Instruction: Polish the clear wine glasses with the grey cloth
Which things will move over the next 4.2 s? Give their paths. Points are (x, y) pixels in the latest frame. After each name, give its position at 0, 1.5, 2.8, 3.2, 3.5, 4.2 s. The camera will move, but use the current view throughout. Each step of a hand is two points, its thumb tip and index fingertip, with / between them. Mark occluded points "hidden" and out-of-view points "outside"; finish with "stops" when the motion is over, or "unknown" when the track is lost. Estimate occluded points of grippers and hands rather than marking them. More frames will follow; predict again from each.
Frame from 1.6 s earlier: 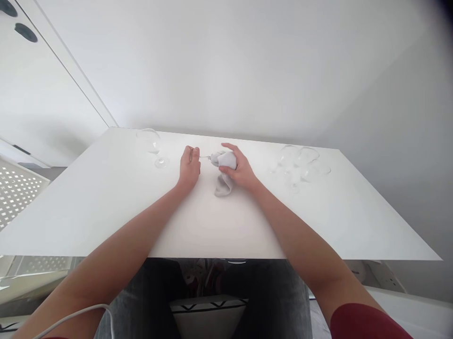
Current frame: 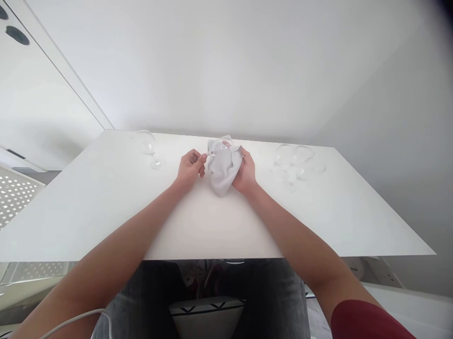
grey cloth: (223, 169) (218, 165) (228, 181) (208, 189) (218, 183) (212, 185)
clear wine glass: (219, 153) (233, 153) (207, 157) (210, 160) (214, 158) (215, 159)
left hand: (211, 153)/(200, 162) (222, 163)/(218, 166) (197, 143)/(211, 151) (204, 151)/(217, 154) (209, 158)/(223, 156) (209, 157)/(224, 156)
right hand: (241, 145)/(222, 141) (220, 153)/(214, 160) (206, 166)/(207, 174) (205, 168)/(206, 164) (207, 162)/(209, 160) (207, 162)/(209, 166)

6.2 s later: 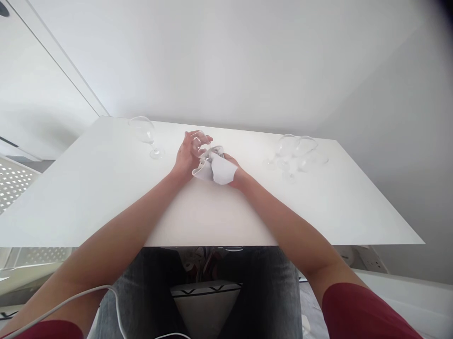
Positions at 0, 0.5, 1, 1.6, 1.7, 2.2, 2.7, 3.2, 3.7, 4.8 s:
grey cloth: (221, 165) (229, 156) (230, 155) (228, 159) (228, 162) (227, 166) (207, 178) (201, 183) (204, 182) (270, 198)
clear wine glass: (202, 146) (211, 146) (208, 144) (208, 144) (209, 146) (203, 145) (193, 143) (205, 149) (212, 149) (280, 159)
left hand: (185, 128)/(202, 139) (212, 153)/(206, 137) (207, 147)/(206, 136) (205, 144)/(207, 136) (208, 148)/(209, 137) (188, 140)/(204, 133) (188, 138)/(197, 129) (206, 147)/(212, 134) (209, 143)/(215, 135) (222, 163)/(201, 167)

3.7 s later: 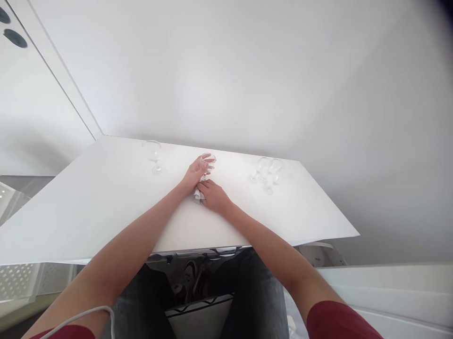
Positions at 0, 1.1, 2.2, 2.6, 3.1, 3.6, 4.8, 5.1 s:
grey cloth: (199, 195) (254, 207) (183, 166) (215, 179) (219, 170) (211, 165) (214, 168) (215, 170)
clear wine glass: (207, 167) (259, 175) hidden hidden hidden hidden hidden hidden
clear wine glass: (154, 155) (154, 155) (174, 151) (204, 160) (201, 163) (195, 159) (200, 159) (201, 162)
left hand: (207, 162)/(209, 156) (217, 178)/(199, 181) (192, 157)/(193, 155) (201, 158)/(201, 155) (199, 155)/(198, 158) (201, 158)/(192, 156) (205, 161)/(200, 157) (207, 165)/(200, 159)
right hand: (198, 196)/(196, 191) (257, 209)/(248, 197) (191, 150)/(192, 153) (209, 168)/(212, 171) (233, 153)/(223, 160) (210, 170)/(212, 158) (212, 170)/(209, 155) (217, 162)/(212, 153)

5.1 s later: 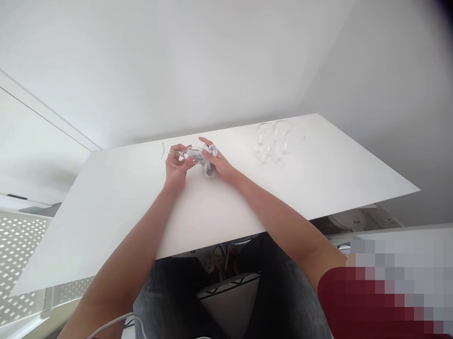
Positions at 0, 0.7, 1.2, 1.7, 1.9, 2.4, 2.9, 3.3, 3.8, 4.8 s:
grey cloth: (204, 159) (219, 151) (221, 147) (215, 148) (211, 150) (213, 153) (196, 159) (213, 153) (212, 149) (202, 159)
clear wine glass: (184, 155) (193, 157) (195, 150) (196, 153) (203, 153) (211, 164) (196, 156) (204, 165) (202, 160) (199, 148)
left hand: (192, 157)/(184, 151) (197, 159)/(192, 153) (203, 158)/(199, 169) (201, 161)/(200, 173) (202, 159)/(199, 173) (209, 168)/(202, 183) (206, 165)/(204, 172) (208, 164)/(202, 180) (205, 161)/(201, 177) (194, 152)/(196, 152)
right hand: (201, 150)/(197, 139) (209, 151)/(214, 138) (224, 135)/(218, 132) unknown

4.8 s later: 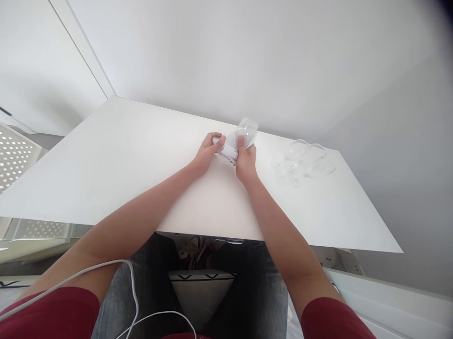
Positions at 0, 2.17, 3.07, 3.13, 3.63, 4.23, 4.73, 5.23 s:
grey cloth: (231, 148) (218, 156) (232, 152) (232, 152) (233, 153) (238, 152) (217, 170) (213, 166)
clear wine glass: (241, 136) (218, 132) (220, 133) (220, 134) (224, 137) (214, 129) (215, 134) (219, 139)
right hand: (236, 133)/(232, 138) (217, 145)/(214, 153) (231, 141)/(234, 149) (233, 141)/(236, 149) (236, 143)/(234, 152) (241, 137)/(236, 146) (219, 164)/(211, 154) (216, 167)/(211, 159)

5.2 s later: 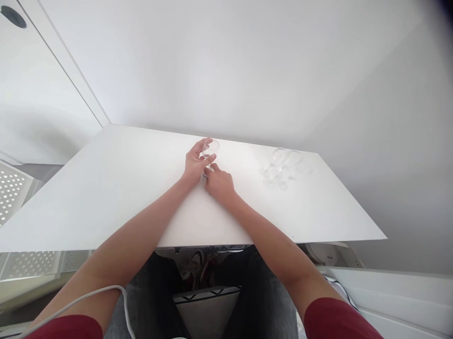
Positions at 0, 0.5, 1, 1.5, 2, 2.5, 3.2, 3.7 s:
grey cloth: (207, 178) (245, 196) (287, 210) (286, 210) (224, 187) (224, 186) (229, 190) (228, 190)
clear wine glass: (210, 153) (257, 178) (298, 185) (292, 184) (292, 184) (292, 184) hidden hidden
left hand: (217, 155)/(210, 141) (205, 144)/(210, 152) (223, 164)/(205, 172) (209, 181)/(195, 190) (192, 195)/(194, 188) outside outside outside
right hand: (210, 179)/(205, 172) (250, 204)/(243, 190) (291, 208)/(284, 196) (293, 208)/(286, 200) (227, 186)/(225, 186) stops

